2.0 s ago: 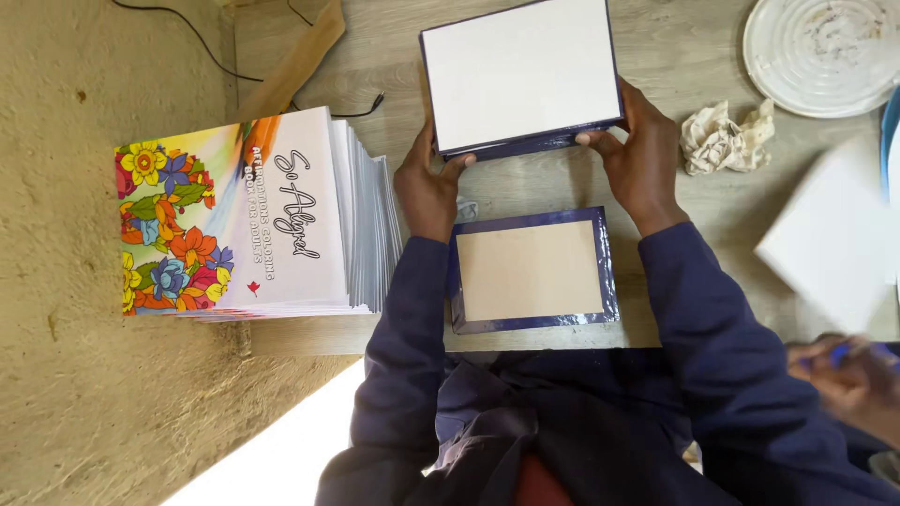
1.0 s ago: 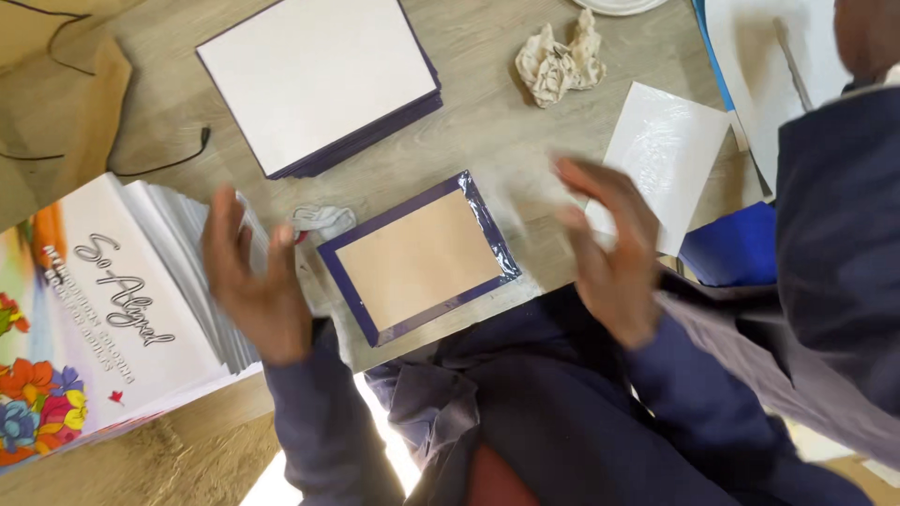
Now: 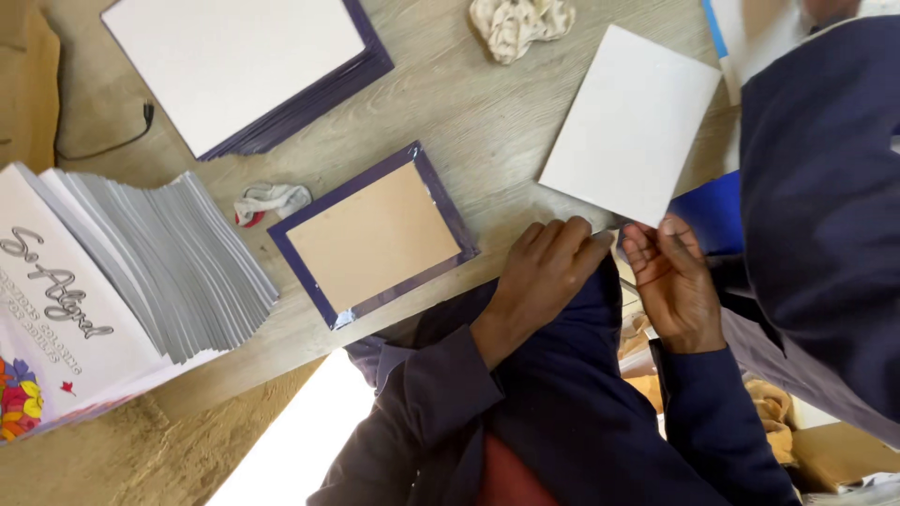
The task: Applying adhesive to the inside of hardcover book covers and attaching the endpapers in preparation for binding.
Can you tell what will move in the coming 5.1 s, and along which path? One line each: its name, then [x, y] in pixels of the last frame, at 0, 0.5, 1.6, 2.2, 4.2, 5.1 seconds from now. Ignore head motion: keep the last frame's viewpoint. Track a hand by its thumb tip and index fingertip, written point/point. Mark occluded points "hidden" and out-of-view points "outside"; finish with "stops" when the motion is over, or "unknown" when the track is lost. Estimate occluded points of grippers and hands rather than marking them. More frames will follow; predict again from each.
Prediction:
white endpaper sheet: [630, 124] [703, 126] [760, 179] [765, 165] [637, 241] [405, 332]
left hand: [600, 237]/[600, 240] [595, 215]/[593, 199] [637, 236]/[633, 242] [623, 230]/[623, 238] unknown
right hand: [667, 230]/[662, 221] [648, 239]/[656, 218] [663, 246]/[681, 234] [651, 237]/[665, 224] [602, 269]/[627, 258] [491, 320]/[540, 277]

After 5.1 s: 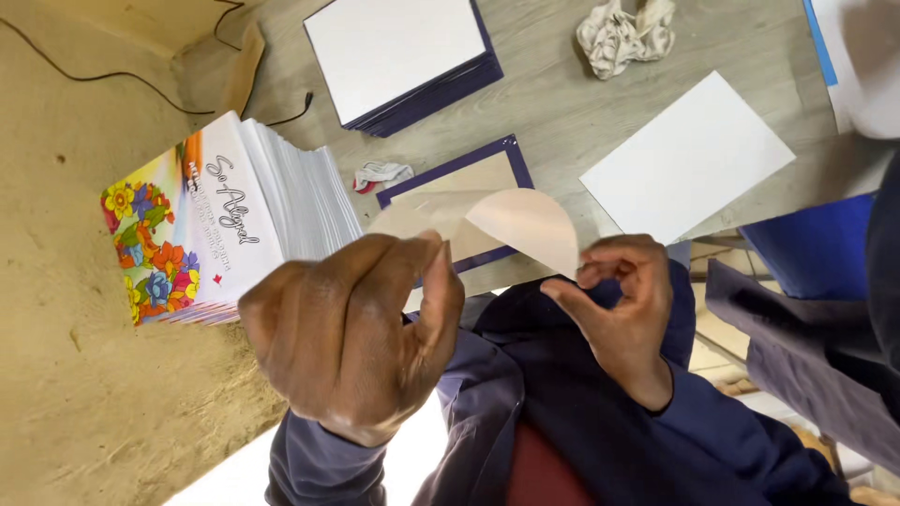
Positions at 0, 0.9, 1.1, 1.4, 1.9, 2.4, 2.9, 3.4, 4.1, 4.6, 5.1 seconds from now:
white endpaper sheet: [485, 225] [470, 275] [509, 272] [481, 274] [469, 228] [470, 226] [471, 234] [472, 233] [470, 229] stops
left hand: [441, 232]/[425, 242] [400, 363]/[410, 370] [377, 339]/[372, 343] [374, 285]/[367, 286] [385, 223]/[364, 230] [387, 219]/[368, 221] [391, 223]/[374, 224] [390, 223]/[372, 223] [385, 220]/[367, 222] stops
right hand: [550, 288]/[602, 256] [582, 238]/[600, 240] [592, 240]/[611, 239] [558, 214]/[562, 223] [516, 162]/[516, 170] [520, 165]/[521, 169] [524, 170]/[529, 172] [526, 170]/[534, 170] [520, 168]/[527, 171] [514, 164]/[522, 167] [514, 164]/[527, 168]

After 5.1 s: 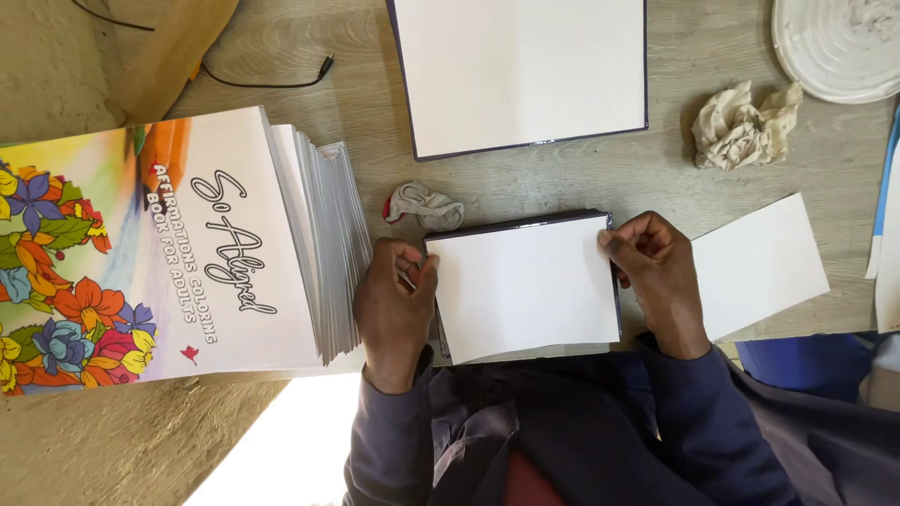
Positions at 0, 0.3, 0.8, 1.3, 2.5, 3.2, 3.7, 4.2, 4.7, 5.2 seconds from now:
small white and red rag: [423, 207] [423, 207] [423, 207] [423, 207] [423, 214] [713, 363] [445, 310] [428, 260] [452, 249] [522, 255]
left hand: [428, 261]/[416, 261] [428, 259]/[418, 261] [426, 256]/[419, 260] [444, 279]/[413, 251] [407, 268]/[408, 260] [427, 401]/[444, 403] [411, 351]/[396, 306] [412, 349]/[406, 300] [430, 255]/[413, 217] [433, 254]/[423, 213]
right hand: [602, 235]/[615, 244] [605, 233]/[617, 242] [488, 300]/[502, 233] [544, 280]/[580, 211] [619, 404]/[621, 344] [658, 363]/[698, 352] [437, 316]/[433, 309] [415, 263]/[412, 254] [435, 264]/[448, 251] [538, 242]/[541, 245]

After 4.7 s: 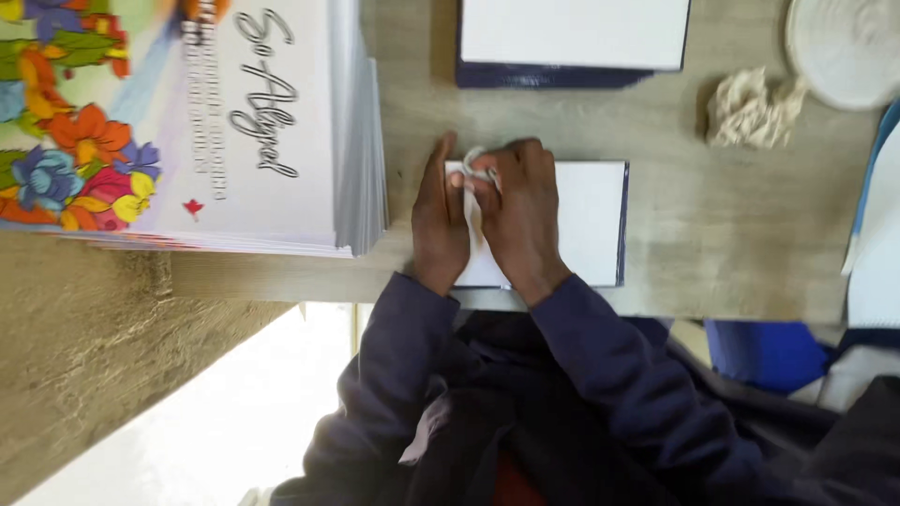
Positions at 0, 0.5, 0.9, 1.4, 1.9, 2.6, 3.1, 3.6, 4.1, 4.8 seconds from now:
small white and red rag: [480, 169] [550, 185] [609, 174] [620, 173] [527, 258] [489, 270] [504, 274] [520, 277] [508, 313] [433, 265]
left hand: [455, 173]/[443, 133] [460, 170]/[455, 130] [468, 174]/[454, 135] [488, 179]/[452, 142] [490, 180]/[459, 141] [484, 183]/[453, 147] [467, 183]/[456, 146] [460, 169]/[462, 143] [396, 231]/[406, 179] [438, 283]/[400, 246]
right hand: [465, 172]/[478, 165] [569, 168]/[572, 170] [600, 159]/[616, 161] [620, 157]/[629, 168] [545, 283]/[526, 268] [514, 301]/[487, 285] [436, 311]/[434, 313] [535, 283]/[514, 275] [533, 307]/[499, 299] [468, 256]/[441, 259]

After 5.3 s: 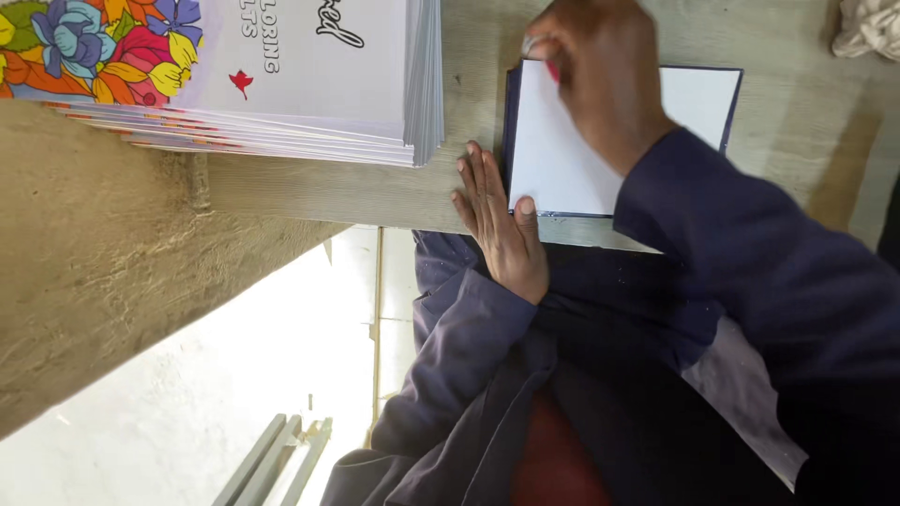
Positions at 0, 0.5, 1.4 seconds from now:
small white and red rag: [543, 56] [535, 92] [727, 146]
left hand: [523, 209]/[483, 158] [541, 103]/[517, 20] [576, 93]/[543, 24]
right hand: [556, 51]/[534, 47] [547, 72]/[553, 69] [740, 99]/[741, 107]

